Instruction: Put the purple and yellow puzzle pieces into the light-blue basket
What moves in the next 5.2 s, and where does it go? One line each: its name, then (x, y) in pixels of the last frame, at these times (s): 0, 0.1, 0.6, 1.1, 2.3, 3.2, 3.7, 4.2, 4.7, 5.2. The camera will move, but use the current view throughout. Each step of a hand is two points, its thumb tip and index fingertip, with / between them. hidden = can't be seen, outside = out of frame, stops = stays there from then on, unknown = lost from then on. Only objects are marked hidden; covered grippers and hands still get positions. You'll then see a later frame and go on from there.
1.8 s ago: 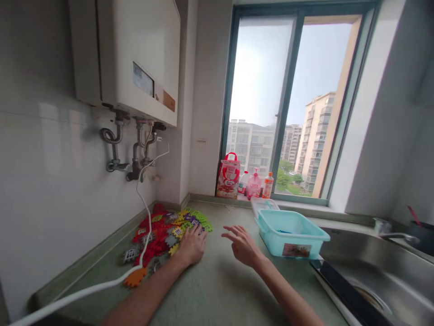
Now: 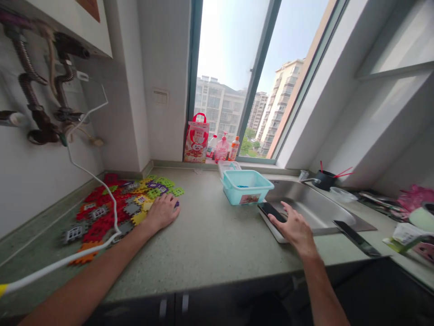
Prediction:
stack of purple puzzle pieces: (176, 205) (176, 205) (176, 205) (176, 205) (176, 205) (176, 205) (176, 205) (176, 205) (181, 207) (188, 208)
left hand: (179, 207)/(178, 202) (178, 208)/(178, 203) (179, 208)/(178, 203) (179, 207)/(178, 201) (179, 207)/(179, 202) (179, 207)/(179, 201) (179, 207)/(179, 201) (179, 208)/(178, 204) (178, 210)/(183, 209) (176, 212)/(184, 204)
right hand: (272, 214)/(282, 203) (272, 216)/(281, 205) (271, 217)/(272, 202) (269, 222)/(270, 208) (272, 220)/(272, 213) (273, 219)/(277, 209) (272, 219)/(274, 207) (271, 217)/(276, 205) (204, 222)/(199, 210) (191, 214)/(187, 206)

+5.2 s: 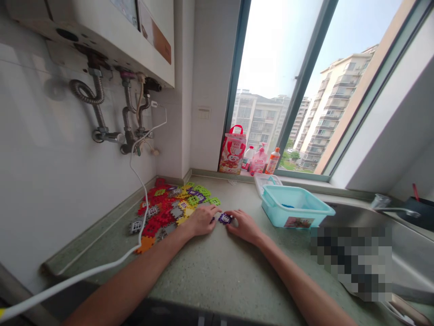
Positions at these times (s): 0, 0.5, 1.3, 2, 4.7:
stack of purple puzzle pieces: (226, 218) (231, 216) (223, 222) (230, 221) (241, 205)
left hand: (214, 220)/(222, 213) (215, 223)/(219, 217) (202, 203)/(199, 200) (199, 201)/(196, 193) (230, 230)/(235, 220)
right hand: (229, 225)/(224, 216) (236, 224)/(229, 212) (226, 228)/(223, 222) (232, 227)/(227, 220) (237, 207)/(240, 204)

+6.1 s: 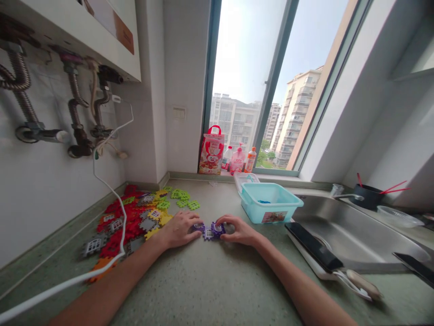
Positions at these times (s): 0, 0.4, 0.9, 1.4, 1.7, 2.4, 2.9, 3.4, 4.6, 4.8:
stack of purple puzzle pieces: (216, 230) (215, 226) (212, 230) (212, 230) (211, 234) (216, 231) (254, 158) (272, 180) (268, 201) (268, 201)
left hand: (201, 233)/(205, 225) (198, 235)/(201, 224) (201, 234)/(203, 226) (203, 238)/(209, 225) (202, 238)/(208, 221) (203, 240)/(199, 210) (202, 240)/(198, 209) (202, 231)/(196, 212) (170, 196)/(157, 196) unknown
right hand: (221, 237)/(215, 228) (217, 233)/(215, 224) (216, 241)/(212, 231) (217, 237)/(213, 227) (214, 244)/(208, 232) (220, 239)/(212, 229) (253, 167)/(254, 158) (269, 182)/(272, 179) (216, 224)/(212, 221) (216, 224)/(211, 222)

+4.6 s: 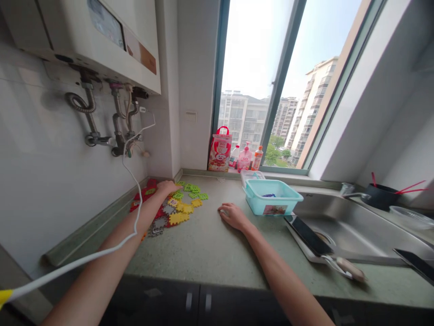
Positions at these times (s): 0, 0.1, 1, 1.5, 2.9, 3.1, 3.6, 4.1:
purple puzzle piece with white center: hidden hidden hidden (216, 211) (211, 204) (211, 204) (213, 205) (266, 184)
right hand: (222, 213)/(218, 210) (221, 213)/(217, 211) (218, 211)/(216, 199) (213, 208)/(212, 208) (213, 210)/(210, 207) (214, 211)/(208, 208) (212, 213)/(209, 209) (262, 185)/(266, 180)

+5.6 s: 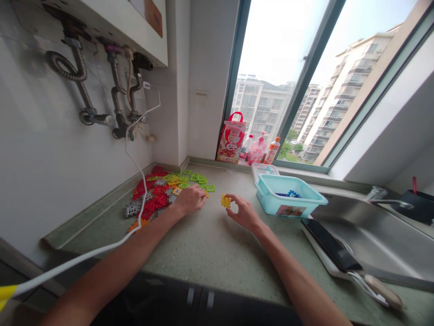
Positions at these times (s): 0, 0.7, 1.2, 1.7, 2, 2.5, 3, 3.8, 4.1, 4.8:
stack of yellow puzzle pieces: (226, 201) (223, 207) (220, 211) (224, 203) (215, 210) (261, 180) (288, 194) stops
bunch of yellow puzzle pieces: hidden hidden hidden hidden hidden hidden (215, 205) (226, 202) (230, 205) (221, 207)
gray puzzle piece: hidden hidden hidden hidden hidden hidden hidden (202, 204) (196, 196) (212, 207)
left hand: (207, 199)/(207, 201) (212, 216)/(219, 213) (195, 197)/(195, 202) (206, 208)/(218, 204) (185, 188)/(188, 187) (197, 199)/(195, 198) (211, 209)/(220, 211) (206, 210)/(206, 209) (199, 201)/(202, 200) (199, 202)/(202, 203)
right hand: (229, 209)/(225, 197) (227, 213)/(221, 203) (222, 217)/(218, 210) (224, 208)/(222, 200) (217, 216)/(214, 209) (262, 186)/(261, 179) (300, 181)/(301, 180) (229, 208)/(226, 205) (229, 208)/(229, 203) (217, 211)/(221, 207)

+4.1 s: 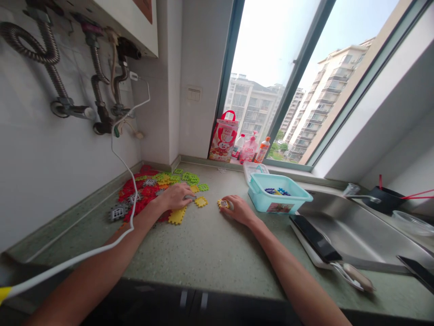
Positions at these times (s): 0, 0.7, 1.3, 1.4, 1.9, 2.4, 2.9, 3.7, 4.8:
bunch of yellow puzzle pieces: (223, 205) (215, 207) (225, 196) (223, 198) (219, 206) (199, 210) (202, 214) hidden (275, 195)
yellow puzzle piece: (176, 217) (176, 217) (176, 217) (176, 217) (176, 217) (176, 217) (176, 217) (176, 217) (183, 225)
left hand: (192, 201)/(195, 200) (192, 202)/(195, 203) (211, 213)/(207, 213) (212, 207)/(210, 205) (206, 208)/(203, 206) (187, 195)/(183, 195) (187, 193)/(184, 195) (176, 186)/(178, 185) (170, 181)/(171, 175)
right hand: (222, 207)/(222, 202) (210, 211)/(214, 206) (222, 201)/(225, 196) (220, 202)/(224, 198) (219, 209)/(221, 205) (199, 215)/(200, 208) (203, 223)/(202, 215) (268, 181)/(272, 179) (190, 237)/(185, 226)

